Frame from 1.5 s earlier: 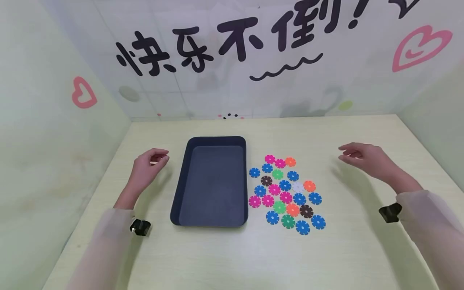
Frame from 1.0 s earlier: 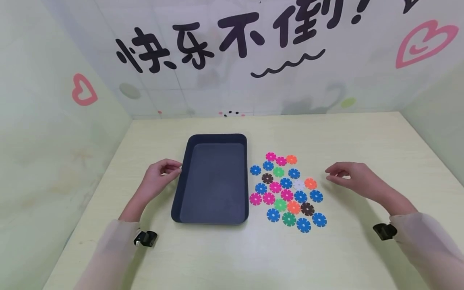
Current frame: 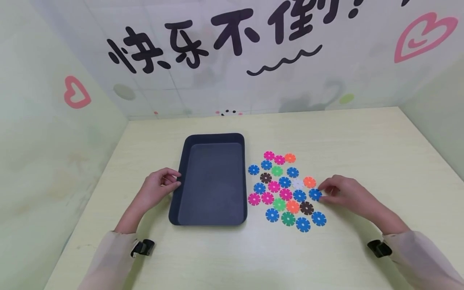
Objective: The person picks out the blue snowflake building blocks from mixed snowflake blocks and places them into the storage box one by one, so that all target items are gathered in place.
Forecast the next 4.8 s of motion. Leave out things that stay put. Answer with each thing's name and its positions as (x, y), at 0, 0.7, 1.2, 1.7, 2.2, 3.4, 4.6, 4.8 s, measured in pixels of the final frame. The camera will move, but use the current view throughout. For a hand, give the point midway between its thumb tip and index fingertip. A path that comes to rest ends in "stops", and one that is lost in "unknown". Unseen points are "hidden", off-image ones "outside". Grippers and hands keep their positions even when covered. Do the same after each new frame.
blue snowflake block: (315, 194) (315, 194) (316, 194) (312, 195) (305, 191) (250, 174) (203, 179) (198, 180)
right hand: (322, 198) (320, 198) (322, 196) (318, 194) (311, 189) (251, 171) (201, 174) (196, 175)

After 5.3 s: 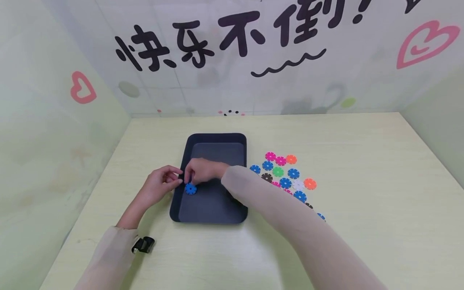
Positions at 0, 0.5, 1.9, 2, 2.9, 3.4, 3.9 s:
right hand: (188, 183) (188, 187) (233, 162) (243, 162) (297, 172) stops

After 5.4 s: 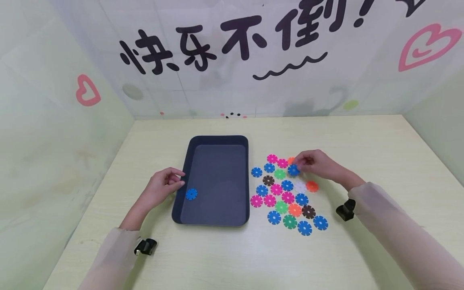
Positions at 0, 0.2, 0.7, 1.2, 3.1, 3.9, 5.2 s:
blue snowflake block: (294, 170) (286, 168) (258, 171) (230, 175) (193, 181) stops
right hand: (298, 168) (290, 166) (260, 168) (230, 171) (192, 177) (192, 178) (236, 151)

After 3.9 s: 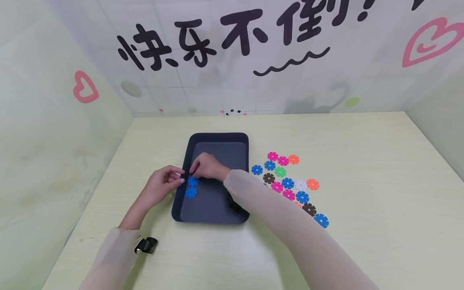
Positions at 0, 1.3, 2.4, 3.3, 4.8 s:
right hand: (192, 176) (237, 149) (273, 164) (272, 166) (268, 164)

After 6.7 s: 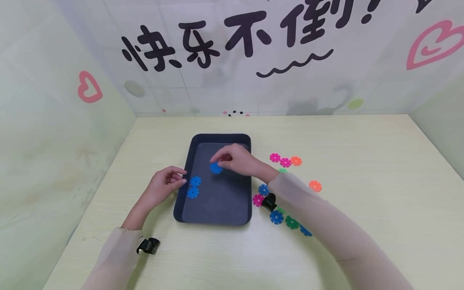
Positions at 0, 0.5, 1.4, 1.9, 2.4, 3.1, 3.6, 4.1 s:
blue snowflake block: (216, 168) (201, 166) (197, 166) (198, 169) stops
right hand: (214, 164) (200, 161) (196, 162) (197, 165) (197, 165) (200, 153) (223, 147) (250, 153)

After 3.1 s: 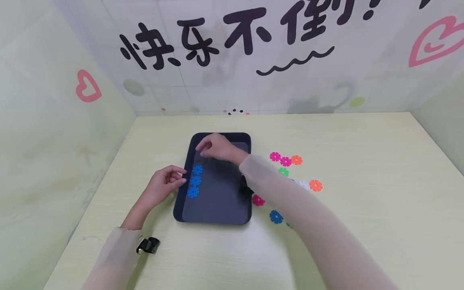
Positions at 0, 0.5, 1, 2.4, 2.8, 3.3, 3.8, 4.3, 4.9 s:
blue snowflake block: (259, 170) (259, 170) (259, 170) (258, 171) (258, 170) (258, 169) (258, 170) (256, 168) (256, 160)
right hand: (199, 152) (223, 146) (250, 152) (259, 171) (259, 172) (260, 171) (259, 171) (257, 167) (257, 157)

